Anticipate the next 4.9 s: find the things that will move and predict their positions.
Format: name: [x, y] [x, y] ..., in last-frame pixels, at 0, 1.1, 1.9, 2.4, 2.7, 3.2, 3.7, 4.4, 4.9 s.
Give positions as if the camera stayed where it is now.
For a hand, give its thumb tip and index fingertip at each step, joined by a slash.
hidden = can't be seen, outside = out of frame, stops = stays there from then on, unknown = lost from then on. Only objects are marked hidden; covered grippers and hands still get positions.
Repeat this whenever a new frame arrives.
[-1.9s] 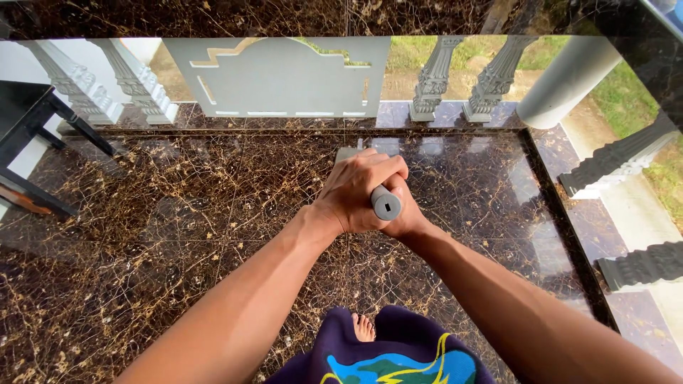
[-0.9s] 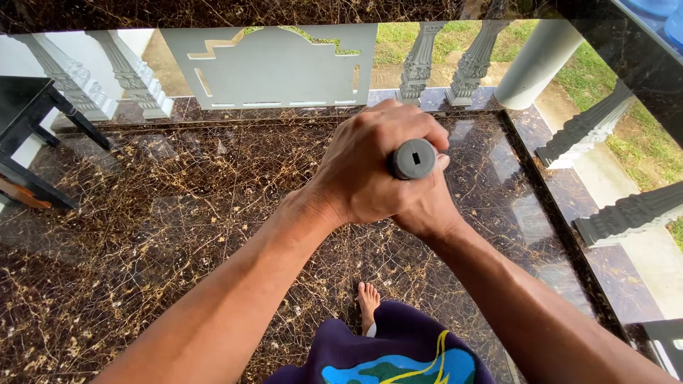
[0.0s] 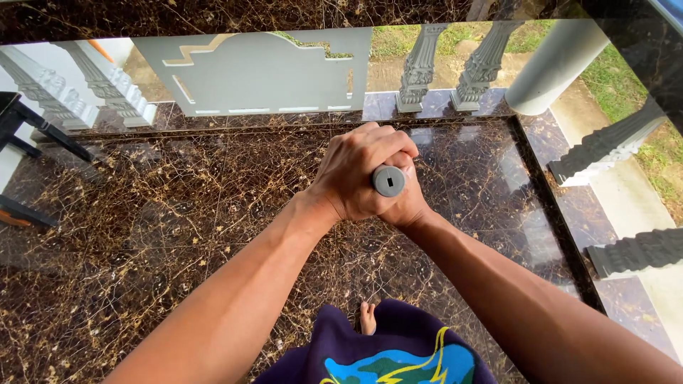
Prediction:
mop with gray handle: [388, 181] [399, 200] [449, 314] [411, 256] [396, 198] [402, 157] [403, 177] [451, 264] [490, 296]
left hand: [406, 172]/[401, 161] [414, 194]/[414, 176] [472, 363]/[471, 311] [437, 253]/[431, 231] [415, 190]/[415, 170] [424, 146]/[420, 128] [417, 165]/[420, 151] [476, 275]/[474, 244] [560, 334]/[527, 286]
right hand: [356, 186]/[363, 172] [366, 199]/[368, 194] [384, 305]/[397, 276] [375, 243]/[378, 240] [370, 197]/[370, 190] [375, 162]/[374, 152] [377, 178]/[381, 168] [406, 258]/[409, 234] [430, 277]/[440, 260]

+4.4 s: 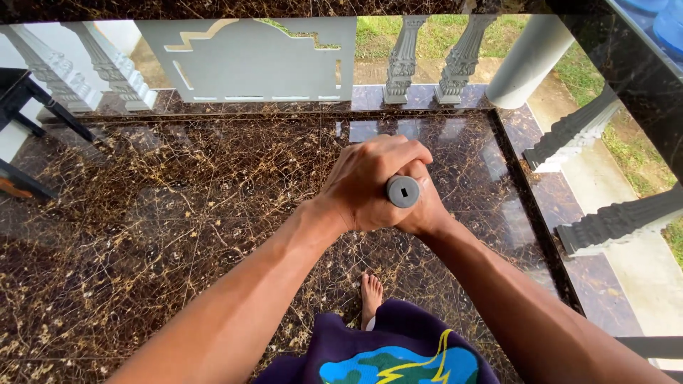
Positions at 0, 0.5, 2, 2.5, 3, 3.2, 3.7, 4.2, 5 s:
mop with gray handle: [402, 192] [428, 210] [389, 160] [418, 196] [441, 225] [426, 224] [398, 184] [397, 152] [444, 204]
left hand: [415, 188]/[417, 167] [465, 214]/[448, 186] [406, 140]/[405, 129] [439, 184]/[433, 168] [462, 224]/[450, 203] [457, 217]/[451, 192] [417, 166]/[420, 152] [415, 134]/[419, 116] [468, 195]/[465, 175]
right hand: [369, 195]/[373, 175] [386, 207]/[396, 194] [367, 158]/[371, 153] [384, 199]/[386, 185] [396, 228]/[404, 212] [386, 223]/[395, 203] [382, 181]/[381, 173] [379, 151]/[380, 142] [405, 206]/[408, 194]

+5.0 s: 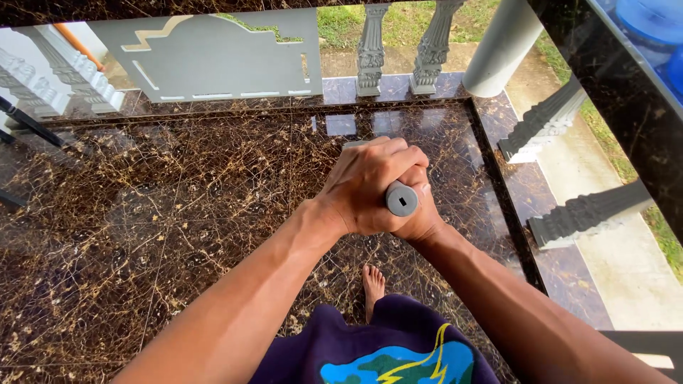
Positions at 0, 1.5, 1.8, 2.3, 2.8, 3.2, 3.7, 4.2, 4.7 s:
mop with gray handle: [401, 199] [399, 149] [401, 135] [425, 164] [474, 187] [489, 239] [443, 199] [442, 146] [460, 116]
left hand: [419, 190]/[418, 169] [414, 128]/[416, 115] [420, 115]/[418, 105] [441, 147]/[440, 137] [503, 187]/[490, 181] [533, 254]/[517, 229] [468, 184]/[467, 167] [466, 127]/[465, 118] [489, 99]/[480, 96]
right hand: [367, 202]/[370, 190] [375, 153]/[379, 149] [378, 139]/[382, 129] [398, 162]/[397, 150] [432, 186]/[444, 181] [437, 236]/[441, 230] [411, 199]/[414, 185] [413, 148]/[414, 141] [425, 115]/[432, 109]

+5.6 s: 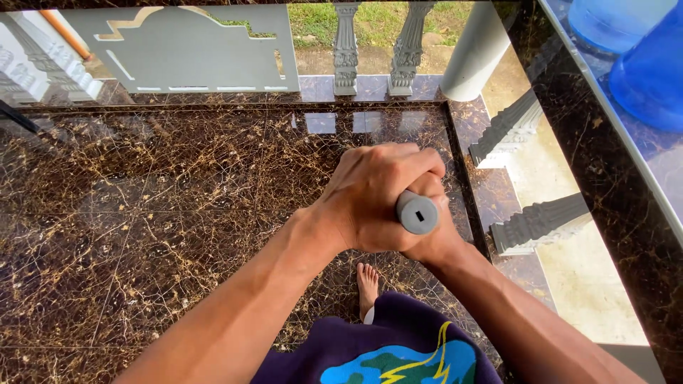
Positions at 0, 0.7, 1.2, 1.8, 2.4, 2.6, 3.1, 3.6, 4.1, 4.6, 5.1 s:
mop with gray handle: [417, 213] [388, 197] [385, 134] [406, 166] [469, 206] [453, 223] [413, 177] [407, 121] [407, 112] [452, 165] [535, 208]
left hand: [426, 199]/[418, 190] [404, 176]/[406, 158] [397, 114]/[400, 103] [420, 150]/[420, 135] [478, 209]/[470, 179] [474, 224]/[466, 183] [428, 159]/[430, 144] [426, 102]/[425, 86] [429, 93]/[425, 85] [465, 151]/[466, 137] [543, 215]/[554, 180]
right hand: [374, 217]/[379, 211] [366, 190]/[367, 174] [365, 141]/[372, 136] [378, 160]/[378, 150] [412, 210]/[413, 195] [401, 223]/[409, 202] [385, 179]/[387, 155] [382, 127]/[388, 114] [379, 122]/[391, 109] [421, 169]/[430, 155] [469, 213]/[471, 194]

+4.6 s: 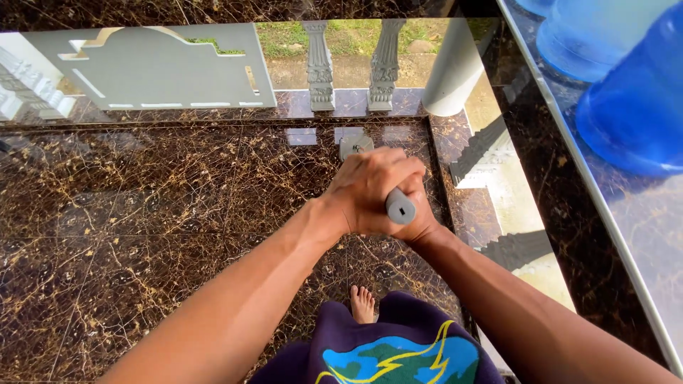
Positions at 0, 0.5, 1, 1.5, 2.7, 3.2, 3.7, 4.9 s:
mop with gray handle: [400, 207] [466, 275] [449, 243] [412, 188] [463, 232] [519, 303] [452, 246] [456, 216]
left hand: [408, 197]/[410, 182] [467, 291]/[480, 251] [492, 264]/[489, 248] [435, 182]/[438, 170] [489, 234]/[491, 216] [572, 337]/[552, 304] [485, 242]/[489, 224] [483, 208]/[486, 192]
right hand: [373, 207]/[382, 192] [403, 272]/[406, 251] [393, 246]/[401, 227] [385, 174]/[388, 172] [420, 222]/[428, 202] [454, 267]/[442, 241] [419, 222]/[421, 202] [423, 185]/[414, 170]

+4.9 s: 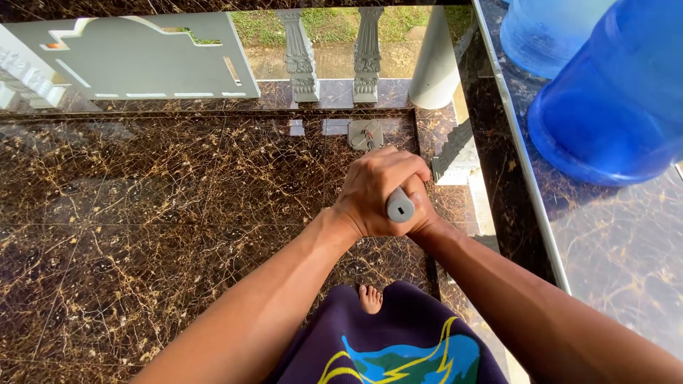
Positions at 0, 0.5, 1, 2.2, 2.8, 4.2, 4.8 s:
mop with gray handle: [399, 206] [449, 263] [416, 264] [413, 157] [478, 176] [436, 197] [512, 167]
left hand: [414, 198]/[418, 182] [467, 271]/[464, 243] [435, 254]/[441, 238] [439, 151]/[437, 140] [503, 177]/[501, 177] [460, 185]/[466, 176] [542, 181]/[528, 170]
right hand: [376, 175]/[369, 160] [394, 234]/[382, 217] [377, 228]/[372, 200] [382, 159]/[384, 139] [432, 181]/[441, 154] [415, 183]/[415, 178] [452, 180]/[456, 155]

